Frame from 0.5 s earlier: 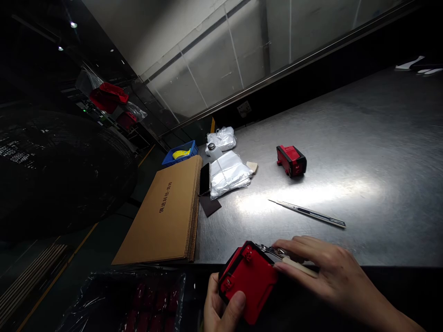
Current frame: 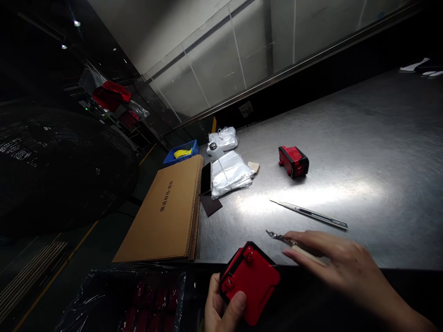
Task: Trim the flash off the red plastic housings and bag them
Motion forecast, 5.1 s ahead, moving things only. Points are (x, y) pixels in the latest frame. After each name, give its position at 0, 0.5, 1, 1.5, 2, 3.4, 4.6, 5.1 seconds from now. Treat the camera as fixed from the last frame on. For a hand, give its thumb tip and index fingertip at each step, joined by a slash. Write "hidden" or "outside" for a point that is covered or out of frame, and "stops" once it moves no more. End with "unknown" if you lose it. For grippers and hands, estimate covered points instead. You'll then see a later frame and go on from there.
red and black plastic housing: hidden hidden (249, 281) (237, 295) (235, 293) (250, 299) hidden (280, 211)
flush cutters with beige handles: (292, 243) (340, 193) stops
slim utility knife: (311, 215) (311, 215) (305, 214) (315, 264) hidden (332, 252) (306, 210) (306, 210)
right hand: (289, 247)/(285, 235) (314, 203)/(314, 191) (310, 217)/(311, 216) (311, 244)/(295, 239) unknown

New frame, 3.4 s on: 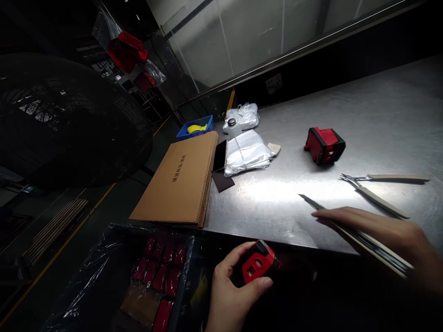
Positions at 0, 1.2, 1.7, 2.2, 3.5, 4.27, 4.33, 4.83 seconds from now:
red and black plastic housing: (258, 265) hidden (301, 193) (288, 190) stops
slim utility knife: (356, 237) (327, 197) stops

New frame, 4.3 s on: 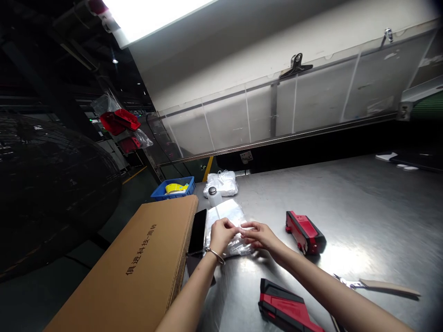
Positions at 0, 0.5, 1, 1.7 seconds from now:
red and black plastic housing: (286, 309) (286, 309) (288, 316) (250, 247)
left hand: (239, 224)/(236, 227) (224, 218)/(222, 217) (249, 229)/(247, 232) (238, 217)/(237, 223)
right hand: (240, 226)/(239, 227) (268, 243)/(261, 234) outside/(298, 313) (257, 269)/(252, 255)

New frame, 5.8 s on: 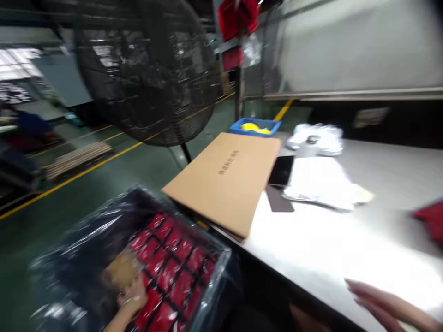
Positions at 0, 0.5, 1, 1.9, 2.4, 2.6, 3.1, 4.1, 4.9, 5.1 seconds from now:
red and black plastic housing: (432, 221) outside outside outside outside outside outside outside outside outside

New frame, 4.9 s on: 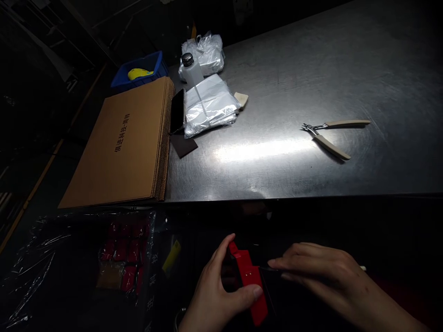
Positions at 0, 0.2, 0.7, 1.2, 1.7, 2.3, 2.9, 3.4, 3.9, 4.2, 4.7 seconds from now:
red and black plastic housing: (249, 282) (250, 283) (250, 282) (250, 283) (250, 282) (250, 283) (247, 275) (239, 252) (234, 242) (238, 239) (238, 244)
slim utility knife: (303, 269) (303, 269) (302, 265) (300, 267) (298, 265) (299, 266) (306, 159) (301, 153) stops
left hand: (260, 288)/(235, 234) (260, 289)/(235, 235) (261, 289)/(236, 235) (260, 289)/(235, 235) (260, 287)/(235, 233) (260, 289)/(236, 235) (257, 280)/(232, 231) (233, 250)/(220, 225) (230, 244)/(224, 248) (234, 248)/(228, 254) (236, 251)/(234, 258)
right hand: (283, 273)/(266, 263) (283, 272)/(265, 264) (284, 267)/(266, 260) (281, 271)/(267, 265) (279, 269)/(264, 261) (279, 270)/(266, 266) (281, 154)/(270, 148) (256, 270)/(246, 242) (251, 248)/(247, 202) (240, 253)/(242, 208) (242, 257)/(241, 209)

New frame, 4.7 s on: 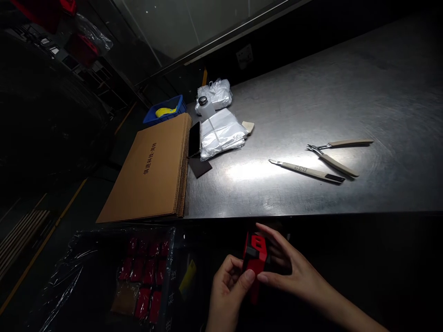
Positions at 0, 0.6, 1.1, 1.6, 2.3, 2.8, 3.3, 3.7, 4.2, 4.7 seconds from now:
red and black plastic housing: (255, 261) (259, 255) (254, 254) (255, 253) (256, 255) (251, 253) (248, 252) (250, 252) (249, 253) (253, 257)
flush cutters with beige handles: (332, 153) (332, 153) (332, 153) (332, 153) (332, 153) (331, 150) (355, 154) (299, 263) (296, 265) (317, 186)
left hand: (253, 267)/(252, 275) (252, 247)/(257, 267) (258, 250)/(260, 258) (258, 253)/(260, 256) (255, 254)/(257, 257) (249, 258)/(253, 261) (245, 257)/(249, 257) (246, 261)/(251, 257) (246, 262)/(251, 257) (248, 258)/(253, 255)
right hand: (259, 273)/(256, 226) (261, 277)/(258, 221) (264, 278)/(258, 221) (260, 276)/(256, 219) (275, 273)/(259, 229) (322, 155)/(328, 141) (337, 172)/(337, 157) (303, 270)/(287, 244) (301, 271)/(286, 249) (317, 220)/(306, 201)

